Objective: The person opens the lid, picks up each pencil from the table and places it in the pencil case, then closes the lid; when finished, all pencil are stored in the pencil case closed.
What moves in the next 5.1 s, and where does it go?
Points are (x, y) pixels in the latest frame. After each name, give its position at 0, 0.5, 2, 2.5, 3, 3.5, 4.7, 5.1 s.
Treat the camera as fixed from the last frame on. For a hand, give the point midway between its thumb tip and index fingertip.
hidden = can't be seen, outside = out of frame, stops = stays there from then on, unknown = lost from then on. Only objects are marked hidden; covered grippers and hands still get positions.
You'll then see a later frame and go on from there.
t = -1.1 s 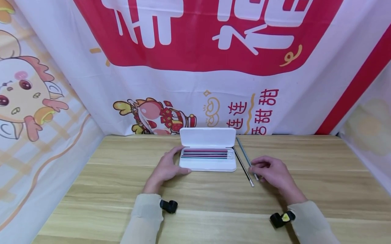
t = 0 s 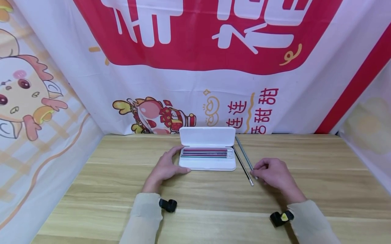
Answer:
teal striped pencil: (246, 159) (247, 158) (255, 142) (238, 137) (217, 143) (209, 150) (207, 154) (207, 154)
right hand: (250, 171) (251, 171) (259, 157) (248, 154) (234, 153) (229, 150) (222, 152) (223, 152)

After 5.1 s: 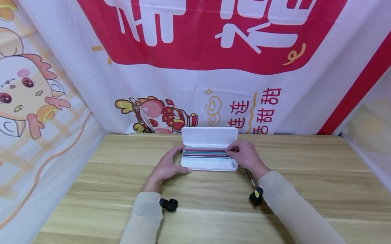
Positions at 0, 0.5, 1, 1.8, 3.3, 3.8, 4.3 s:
right hand: (224, 152) (225, 152) (230, 152) (244, 161) (246, 172) (248, 174) (250, 173)

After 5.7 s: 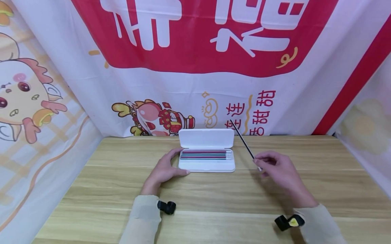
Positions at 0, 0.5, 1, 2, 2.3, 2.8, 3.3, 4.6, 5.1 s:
black striped pencil: (246, 145) (234, 145) (216, 148) (206, 153) (205, 154) (205, 155) (205, 155) hidden hidden
right hand: (251, 158) (244, 158) (231, 153) (221, 151) (219, 152) (218, 152) (220, 151) (230, 140) (228, 148)

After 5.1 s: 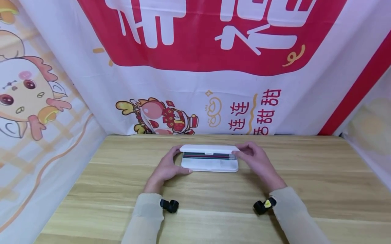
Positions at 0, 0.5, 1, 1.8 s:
right hand: (232, 148) (230, 155) (230, 157) unknown

